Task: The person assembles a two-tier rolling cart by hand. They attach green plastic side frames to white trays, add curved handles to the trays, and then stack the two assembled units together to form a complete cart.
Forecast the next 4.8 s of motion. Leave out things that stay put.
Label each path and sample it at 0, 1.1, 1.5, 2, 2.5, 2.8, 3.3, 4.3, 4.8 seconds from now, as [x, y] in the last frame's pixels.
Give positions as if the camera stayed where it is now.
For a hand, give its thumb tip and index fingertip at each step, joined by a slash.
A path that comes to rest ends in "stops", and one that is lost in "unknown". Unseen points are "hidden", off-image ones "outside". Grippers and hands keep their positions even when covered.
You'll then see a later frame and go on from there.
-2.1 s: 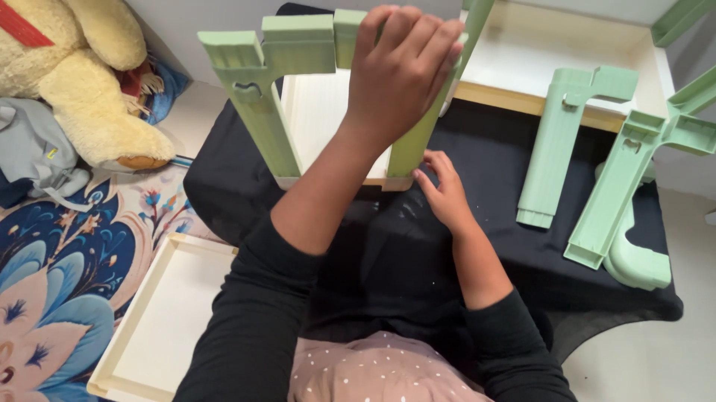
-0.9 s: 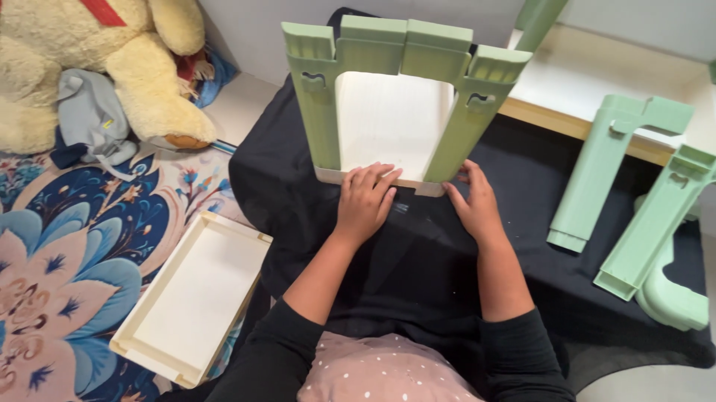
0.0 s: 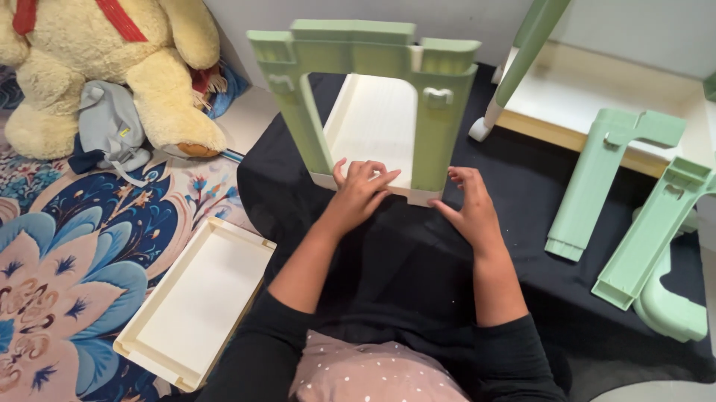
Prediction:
white plastic tray: [375, 128] [378, 135] [363, 134] [377, 133] [375, 155] [378, 156] [373, 172] [385, 134] [394, 129]
green side frame post: [296, 109] [246, 95] [248, 93] [240, 66] [272, 53] [309, 40] [364, 31] [432, 33] [435, 33]
green side frame post: [436, 117] [364, 147] [370, 146] [318, 138] [225, 103] [239, 69] [266, 40] [338, 33] [343, 30]
left hand: [384, 195]/[398, 175] [324, 205]/[340, 192] [425, 233]/[432, 222] [376, 202]/[389, 177] [307, 201]/[329, 188] [357, 206]/[362, 187] [333, 204]/[332, 209] [344, 204]/[329, 187] [433, 241]/[442, 221]
right hand: [430, 201]/[451, 170] [422, 221]/[437, 184] [447, 191]/[451, 178] [449, 187]/[462, 168] [436, 209]/[453, 189] [417, 220]/[445, 224] [417, 253]/[421, 220] [438, 206]/[449, 190] [515, 219]/[533, 206]

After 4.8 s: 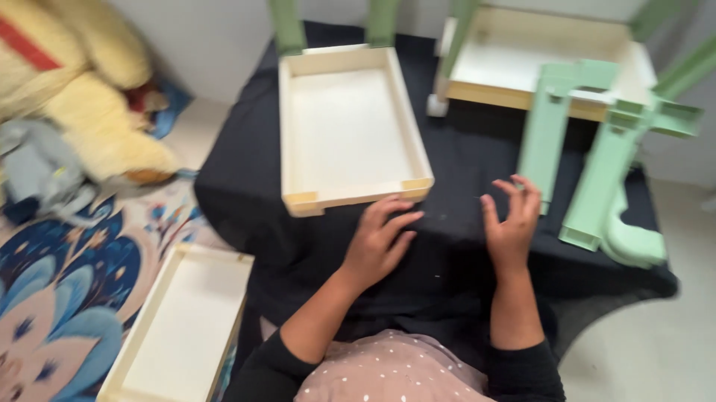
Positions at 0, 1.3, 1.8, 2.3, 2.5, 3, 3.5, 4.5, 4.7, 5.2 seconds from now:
green side frame post: [546, 134] [588, 127] [356, 109] [304, 124] [306, 132] [306, 135] [270, 136] [281, 138] stops
green side frame post: [602, 176] [602, 176] [602, 176] [602, 176] [602, 176] [602, 176] [602, 176] [602, 176] [602, 176] [624, 183]
left hand: [408, 235]/[413, 215] [518, 198]/[534, 160] [330, 190]/[320, 153] [292, 194]/[276, 161] [290, 195]/[277, 162] [238, 122]/[224, 88] [258, 79]/[261, 78] [266, 127]/[256, 99] [381, 187]/[376, 170] [578, 230]/[580, 202]
right hand: [484, 198]/[498, 183] [539, 201]/[562, 183] [363, 182]/[362, 157] [320, 187]/[316, 161] [319, 191]/[317, 167] [317, 194]/[314, 173] [316, 198]/[310, 179] [355, 221]/[349, 195] [447, 227]/[446, 212] [600, 243]/[626, 229]

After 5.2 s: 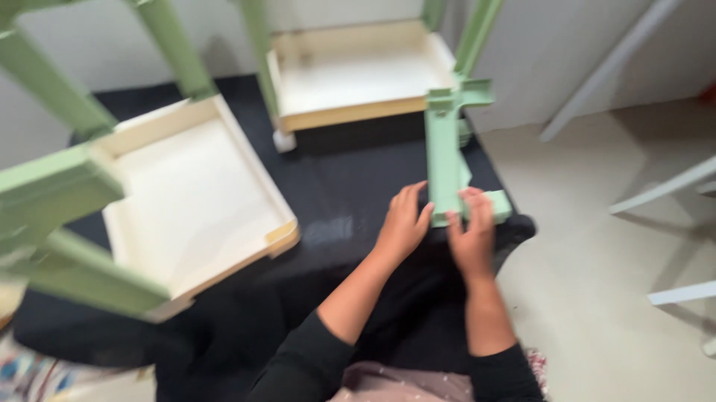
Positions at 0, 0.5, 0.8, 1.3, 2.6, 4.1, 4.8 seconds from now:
white plastic tray: [190, 201] [190, 201] [190, 201] [188, 198] [177, 210] [173, 210] [168, 208]
green side frame post: [444, 156] [443, 154] [456, 125] [360, 149] [253, 181] [192, 201] [194, 197]
left hand: [431, 208]/[423, 183] [431, 222]/[422, 182] [434, 219]/[431, 175] [286, 242]/[269, 226] [211, 253]/[205, 258] stops
right hand: [450, 212]/[461, 193] [432, 200]/[455, 180] [423, 201]/[448, 172] [366, 207]/[352, 185] [264, 233]/[259, 198] [206, 141]/[184, 129] [210, 145]/[189, 134]

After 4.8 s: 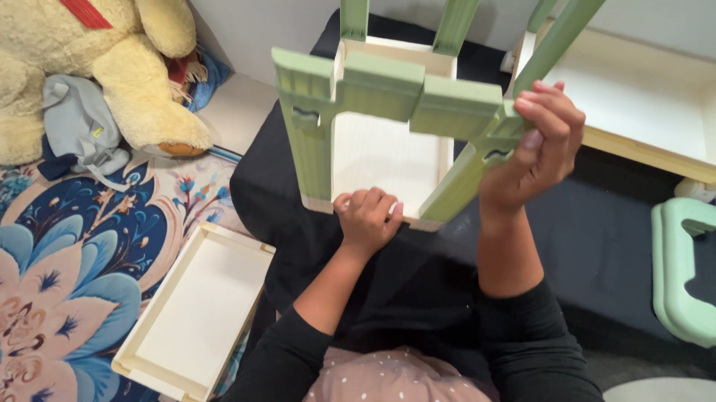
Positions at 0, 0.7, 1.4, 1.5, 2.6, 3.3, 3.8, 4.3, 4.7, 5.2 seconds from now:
white plastic tray: [389, 143] [388, 156] [388, 156] [388, 156] [360, 99] [353, 99] [399, 88] stops
green side frame post: [455, 26] [455, 26] [455, 26] [455, 26] outside outside outside stops
green side frame post: [354, 19] [354, 19] [354, 19] [354, 19] outside outside outside stops
green side frame post: [310, 132] [310, 132] [310, 132] [310, 132] [277, 69] [273, 62] [322, 93] stops
green side frame post: [475, 165] [476, 169] [481, 164] [481, 164] [420, 103] [409, 103] [461, 107] stops
white plastic tray: [197, 313] [197, 313] [197, 313] [197, 313] [197, 313] [197, 313] [197, 313] [194, 313] [191, 312] [140, 345]
left hand: [399, 199]/[394, 200] [476, 92]/[487, 59] [392, 161]/[361, 126] [335, 194]/[283, 171] [305, 158]/[279, 124] [300, 150]/[271, 127] [242, 279]/[220, 268] [237, 350]/[208, 335] [206, 365]/[208, 338] outside/[177, 386]
right hand: [534, 126]/[519, 104] [526, 127]/[525, 104] [506, 177]/[571, 146] [473, 215]/[541, 182] [409, 178]/[422, 147] [394, 185]/[419, 152] [310, 257]/[300, 244] [234, 321]/[205, 316] [244, 307]/[236, 315] [231, 328]/[217, 327]

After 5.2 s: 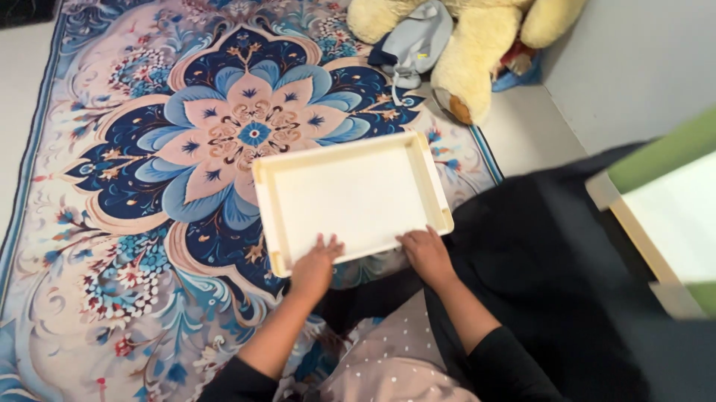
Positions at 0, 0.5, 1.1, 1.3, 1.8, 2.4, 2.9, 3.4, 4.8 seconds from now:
white plastic tray: [352, 201] [441, 276] outside outside outside outside outside outside outside
left hand: [326, 260]/[342, 245] [345, 346]/[389, 334] outside outside outside outside outside outside outside
right hand: [404, 247]/[397, 238] [503, 383]/[496, 366] outside outside outside outside outside outside outside

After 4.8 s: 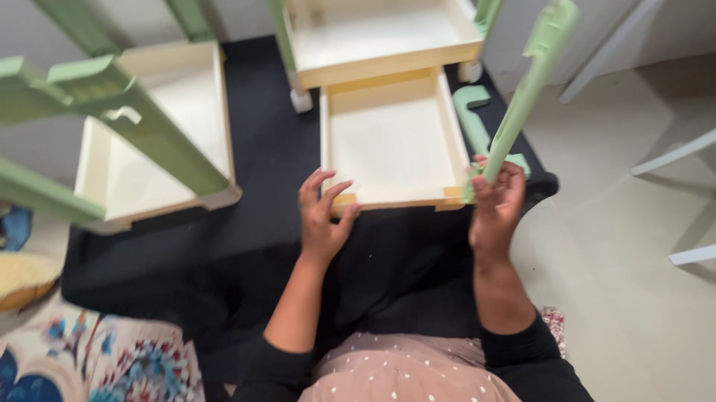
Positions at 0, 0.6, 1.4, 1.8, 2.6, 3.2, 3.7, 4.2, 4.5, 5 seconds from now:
white plastic tray: [389, 140] [391, 130] [391, 130] [391, 130] [391, 130] [391, 130] [391, 130] [391, 130] [394, 137] [389, 157]
green curved handle: [524, 95] [384, 146] [407, 167] [406, 174] [402, 180] [404, 190] [407, 186] [413, 189] [420, 183] [402, 203]
left hand: [358, 204]/[347, 184] [306, 213]/[308, 194] [325, 186]/[329, 163] [329, 191]/[333, 169] [340, 180]/[331, 172] [342, 183]/[341, 173] [385, 153]/[378, 159] [397, 173]/[372, 181] [397, 172]/[358, 190] [362, 174]/[335, 203]
right hand: [477, 177]/[491, 164] [433, 195]/[452, 177] [472, 177]/[481, 151] [472, 184]/[481, 159] [472, 171]/[467, 163] [468, 177]/[462, 165] [437, 144]/[435, 139] [428, 154]/[429, 150] [485, 171]/[463, 160] [477, 247]/[466, 183]

